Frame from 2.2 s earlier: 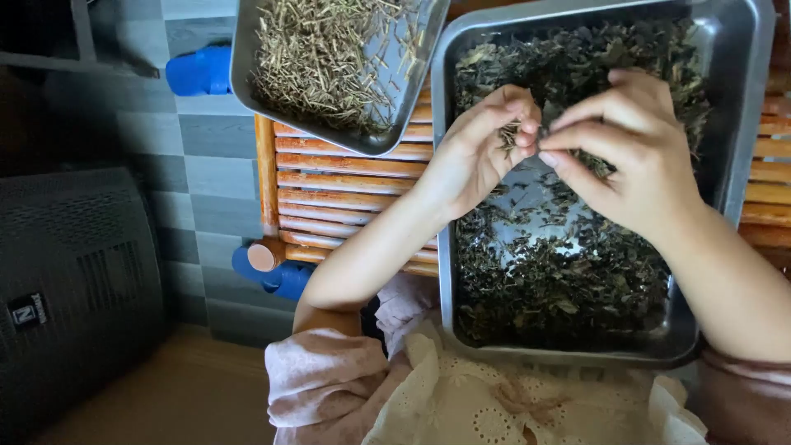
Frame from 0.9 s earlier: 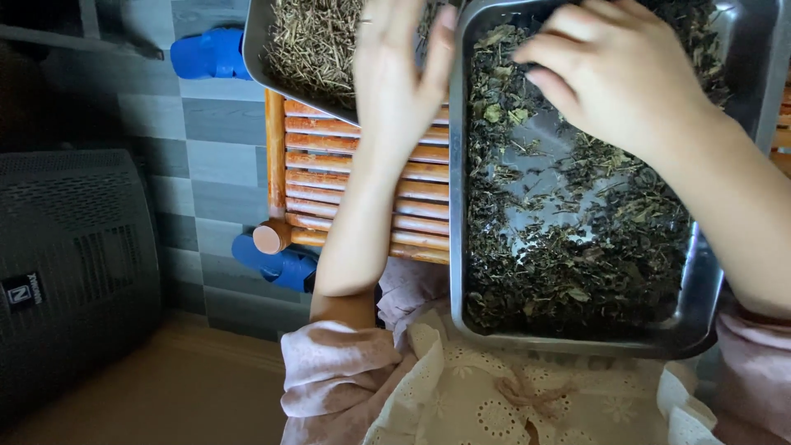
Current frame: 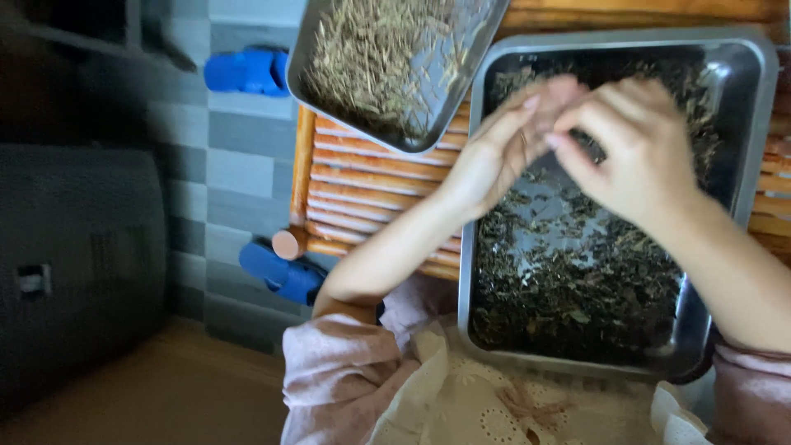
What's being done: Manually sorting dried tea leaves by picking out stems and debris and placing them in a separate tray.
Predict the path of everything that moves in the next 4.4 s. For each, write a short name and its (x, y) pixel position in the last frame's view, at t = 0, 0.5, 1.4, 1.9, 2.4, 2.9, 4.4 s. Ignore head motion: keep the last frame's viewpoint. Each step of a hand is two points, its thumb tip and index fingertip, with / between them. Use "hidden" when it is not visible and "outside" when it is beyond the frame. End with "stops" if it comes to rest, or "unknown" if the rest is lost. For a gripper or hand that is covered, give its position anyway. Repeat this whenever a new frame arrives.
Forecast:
left hand: (537, 108)/(570, 80) (537, 114)/(526, 145) (502, 85)/(490, 128) (507, 81)/(536, 97) (500, 78)/(544, 84) (510, 82)/(551, 88) (508, 82)/(525, 102)
right hand: (552, 126)/(559, 127) (551, 154)/(561, 152) (564, 156)/(561, 141) (554, 153)/(564, 142) (537, 199)/(535, 186) (566, 137)/(578, 130) (550, 151)/(564, 137)

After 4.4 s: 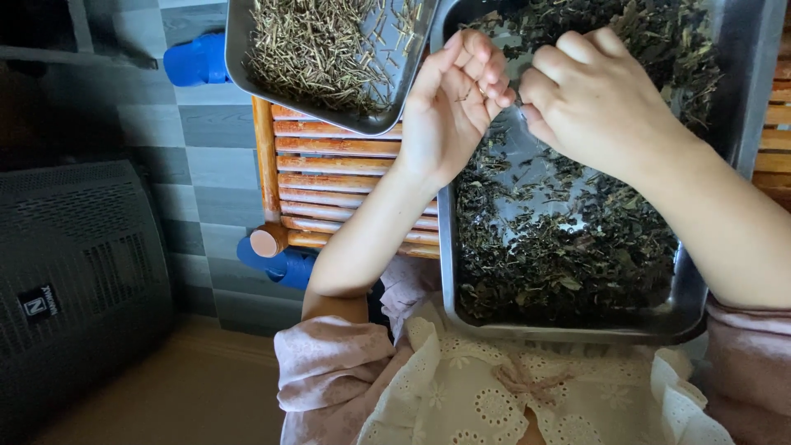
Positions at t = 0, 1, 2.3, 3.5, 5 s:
small bunch of tea stems: (468, 95) (495, 96) (509, 115) (515, 118) (517, 133)
left hand: (458, 42)/(482, 63) (489, 50)/(537, 42) (504, 71)/(546, 62) (524, 82)/(567, 57) (552, 94)/(542, 116)
right hand: (528, 110)/(542, 91) (570, 35)/(574, 24) (528, 107)/(529, 106) (534, 114)/(549, 97) (562, 91)/(570, 91)

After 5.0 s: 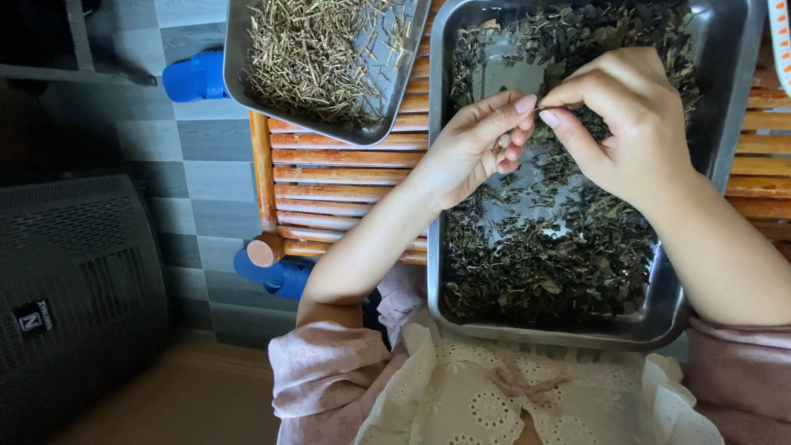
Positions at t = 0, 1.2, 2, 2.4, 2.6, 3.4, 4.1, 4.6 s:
small bunch of tea stems: (501, 143) (510, 129) (511, 124) (511, 128) (506, 126) (481, 118) (481, 114) (487, 113)
left hand: (531, 107)/(524, 127) (503, 85)/(542, 97) (497, 77)/(552, 77) (482, 71)/(554, 80) (485, 72)/(559, 80) (471, 64)/(494, 97) (472, 67)/(499, 94) (476, 66)/(502, 91)
right hand: (542, 104)/(549, 104) (514, 123)/(515, 102) (530, 105)/(538, 107) (483, 157)/(488, 141) (480, 141)/(485, 152) (525, 173)/(520, 181) (524, 199)/(533, 187) (536, 177)/(538, 169)

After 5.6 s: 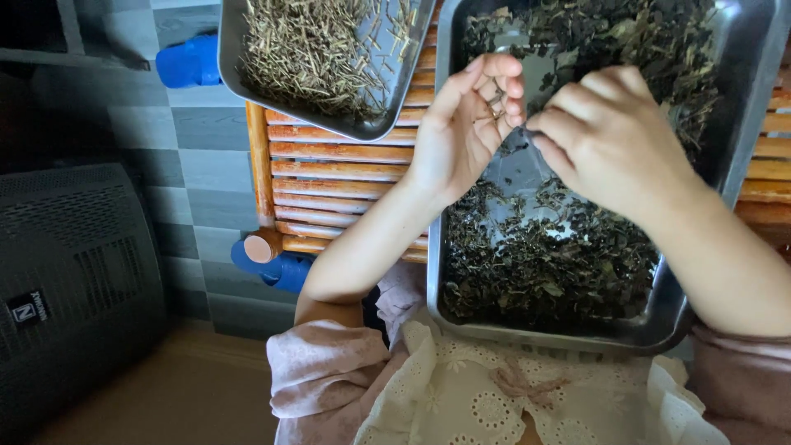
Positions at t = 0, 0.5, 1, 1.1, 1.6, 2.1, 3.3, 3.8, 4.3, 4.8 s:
small bunch of tea stems: (493, 109) (496, 107) (515, 120) (513, 123) (499, 109) (494, 107) (490, 105) (491, 101) stops
left hand: (481, 67)/(518, 70) (484, 68)/(520, 74) (513, 81)/(561, 75) (512, 77)/(561, 68) (486, 64)/(527, 72) (482, 63)/(523, 69) (479, 61)/(520, 70) (477, 58)/(518, 69) (471, 57)/(514, 70) (473, 59)/(523, 46)
right hand: (535, 140)/(535, 129) (547, 135)/(560, 126) (534, 121)/(543, 107) (521, 132)/(520, 113) (532, 139)/(555, 103) (530, 108)/(545, 105) (525, 121)/(538, 116) (535, 93)/(547, 103) (523, 84)/(538, 93) (566, 76)/(572, 87)

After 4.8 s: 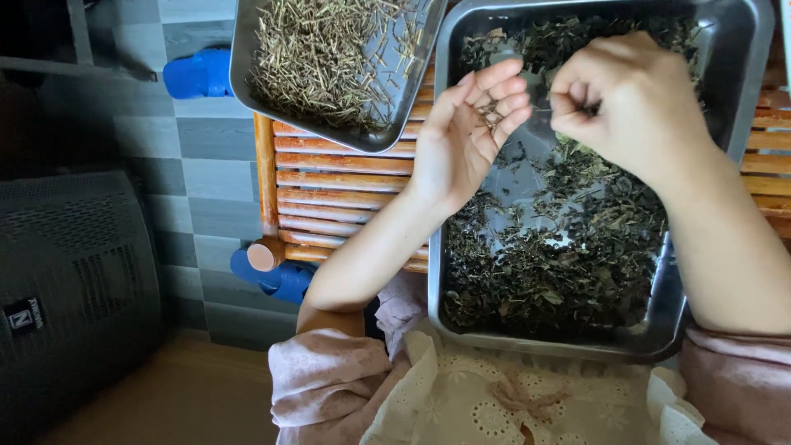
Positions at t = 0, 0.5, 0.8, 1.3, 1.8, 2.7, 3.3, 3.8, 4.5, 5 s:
small bunch of tea stems: (488, 114) (496, 119) (484, 114) (485, 110) (500, 126) (483, 104) (485, 102) (475, 96) stops
left hand: (471, 78)/(518, 67) (486, 78)/(533, 69) (466, 74)/(514, 76) (464, 75)/(511, 76) (493, 88)/(538, 79) (457, 65)/(518, 52) (463, 69)/(517, 48) (446, 63)/(503, 44) (443, 63)/(498, 53) (443, 60)/(504, 54)
right hand: (559, 94)/(564, 105) (551, 70)/(557, 59) (532, 109)/(544, 100) (529, 111)/(544, 102) (503, 112)/(520, 104) (519, 110)/(534, 98) (579, 49)/(578, 66) (570, 64)/(544, 51) (585, 99)/(583, 95) (576, 114)/(590, 110)

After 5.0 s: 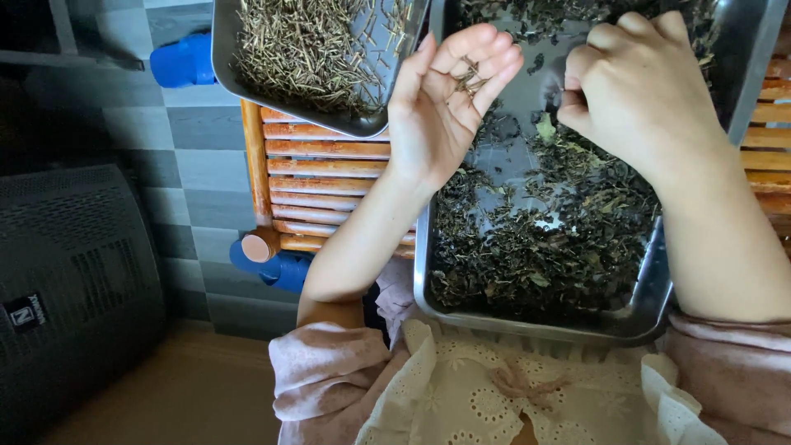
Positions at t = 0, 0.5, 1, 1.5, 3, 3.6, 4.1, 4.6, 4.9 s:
small bunch of tea stems: (466, 79) (486, 98) (484, 93) (487, 95) (448, 70) (468, 83) (475, 84) (473, 85) (484, 92)
left hand: (428, 42)/(493, 34) (481, 57)/(533, 49) (475, 52)/(524, 46) (476, 55)/(527, 50) (411, 38)/(462, 23) (451, 45)/(503, 30) (452, 44)/(507, 27) (445, 47)/(504, 32) (466, 51)/(518, 38)
right hand: (574, 95)/(588, 90) (549, 64)/(557, 73) (557, 87)/(571, 80) (576, 56)/(577, 67) (545, 67)/(545, 51) (577, 43)/(577, 51) (565, 43)/(567, 39) (558, 46)/(561, 64) (542, 61)/(528, 58)

